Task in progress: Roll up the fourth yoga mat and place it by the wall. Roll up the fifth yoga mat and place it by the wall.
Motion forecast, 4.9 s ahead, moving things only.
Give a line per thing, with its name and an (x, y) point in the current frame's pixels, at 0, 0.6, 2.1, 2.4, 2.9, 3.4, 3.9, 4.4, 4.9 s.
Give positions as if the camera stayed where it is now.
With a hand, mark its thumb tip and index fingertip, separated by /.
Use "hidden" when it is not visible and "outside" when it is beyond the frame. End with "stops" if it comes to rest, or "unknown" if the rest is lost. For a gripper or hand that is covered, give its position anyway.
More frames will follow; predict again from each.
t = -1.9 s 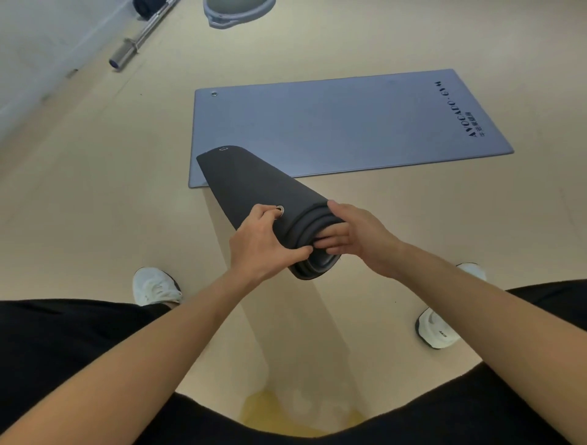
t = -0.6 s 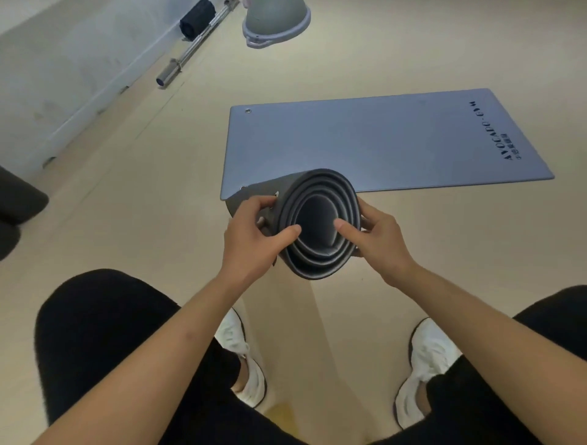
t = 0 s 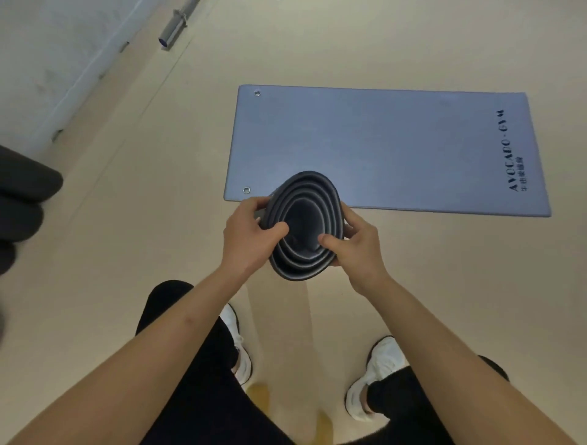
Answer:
rolled dark yoga mat: (303, 225) outside outside outside outside outside (52, 149) stops
left hand: (286, 225)/(276, 201) outside outside outside outside outside outside outside (140, 105)/(150, 108)
right hand: (322, 242)/(327, 200) (7, 201)/outside outside outside outside outside outside (12, 44)/(25, 45) (187, 139)/(202, 146)

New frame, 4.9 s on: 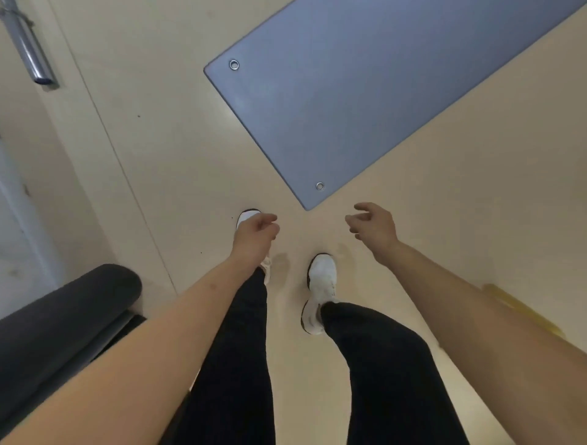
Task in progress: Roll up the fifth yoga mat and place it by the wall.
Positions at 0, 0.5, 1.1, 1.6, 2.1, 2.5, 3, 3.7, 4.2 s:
blue yoga mat with dark underside: (376, 73) (376, 73) (376, 73) (386, 113) (504, 104) (568, 110) (474, 148) (386, 188) (399, 183)
left hand: (276, 230)/(278, 222) (275, 205)/(278, 196) (281, 198)/(284, 188) (324, 150)/(327, 139) (448, 166)/(434, 163) (496, 200)/(479, 192) (412, 206)/(433, 180) (369, 230)/(377, 196) (380, 219)/(372, 200)
right hand: (346, 220)/(353, 211) (306, 204)/(319, 189) (305, 205)/(323, 187) (377, 200)/(386, 183) (502, 207)/(495, 207) (538, 222)/(527, 239) (484, 215)/(491, 236) (402, 214)/(406, 207) (391, 224)/(402, 202)

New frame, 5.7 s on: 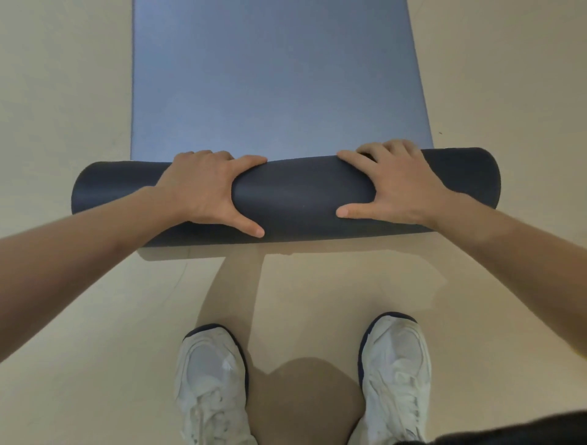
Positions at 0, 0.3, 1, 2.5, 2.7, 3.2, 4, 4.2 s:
blue yoga mat with dark underside: (280, 138) (284, 131) (284, 131) (275, 21) (274, 14) outside (267, 133) (265, 137)
left hand: (267, 232)/(265, 159) (272, 223)/(264, 174) (266, 232)/(256, 165) (271, 124)/(267, 65) (272, 102)/(265, 59) (282, 91)/(257, 55) (274, 226)/(266, 186) (287, 258)/(271, 198)
right hand: (338, 208)/(343, 157) (341, 212)/(340, 165) (336, 187)/(343, 157) (321, 140)/(337, 75) (317, 129)/(333, 65) (314, 85)/(331, 58) (316, 210)/(321, 209) (316, 209)/(321, 208)

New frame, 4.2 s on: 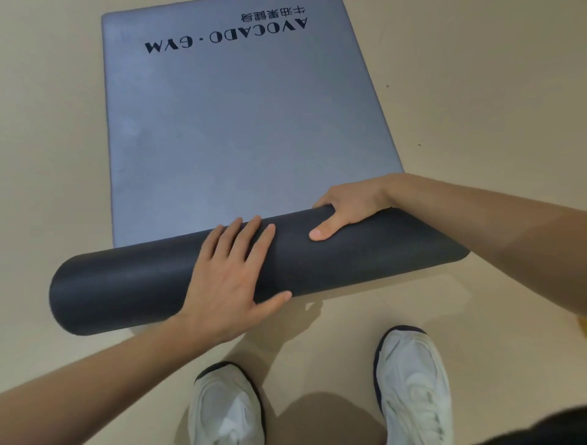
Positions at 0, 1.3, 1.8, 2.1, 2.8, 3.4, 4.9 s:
blue yoga mat with dark underside: (252, 174) (252, 125) (245, 97) (247, 115) (257, 207) (257, 186) (252, 134)
left hand: (287, 288)/(265, 230) (262, 218)/(246, 147) (264, 139)/(247, 115) (269, 146)/(241, 140) (291, 250)/(275, 224) (295, 210)/(284, 183) (266, 106)/(254, 99)
right hand: (308, 236)/(314, 233) (300, 157)/(298, 136) (281, 160)/(286, 109) (283, 165)/(288, 130) (307, 235)/(308, 231) (304, 187)/(307, 172) (297, 158)/(306, 99)

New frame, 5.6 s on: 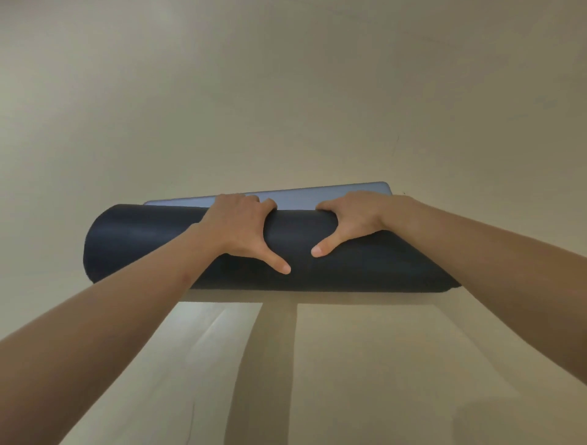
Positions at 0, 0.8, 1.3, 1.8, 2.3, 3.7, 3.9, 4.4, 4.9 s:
blue yoga mat with dark underside: (275, 243) (280, 266) (285, 225) (283, 302) (265, 334) (286, 222) (267, 221) outside hidden
left hand: (296, 269)/(271, 216) (265, 324)/(254, 232) (274, 238)/(276, 194) (283, 311)/(269, 276) (325, 392)/(311, 284) (349, 239)/(339, 176) (349, 244)/(341, 201) unknown
right hand: (311, 253)/(317, 225) (314, 260)/(325, 221) (326, 250)/(319, 186) (347, 302)/(316, 260) (337, 307)/(327, 261) (408, 231)/(445, 186) (407, 237)/(447, 200) (488, 139)/(479, 9) unknown

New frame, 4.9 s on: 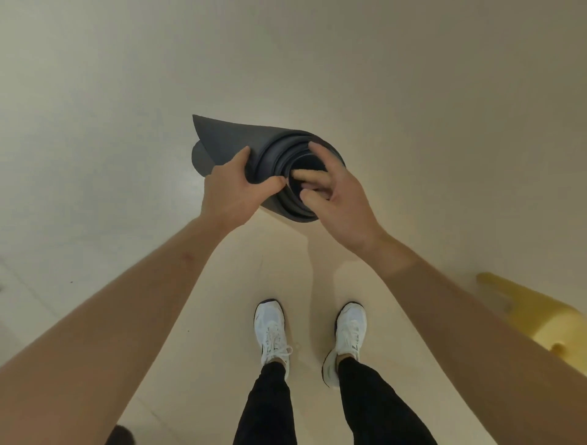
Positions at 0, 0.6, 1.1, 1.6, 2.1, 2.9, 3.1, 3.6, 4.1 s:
blue yoga mat with dark underside: (271, 165) (229, 131) (232, 179) (225, 215) (150, 413) outside outside outside outside
left hand: (284, 176)/(261, 169) (217, 116)/(211, 109) (199, 175)/(187, 164) (192, 216)/(181, 202) (121, 440)/(101, 418) unknown
right hand: (305, 193)/(308, 147) (249, 120)/(253, 91) (225, 147)/(237, 143) (257, 211)/(242, 171) (186, 393)/(140, 354) outside outside outside outside

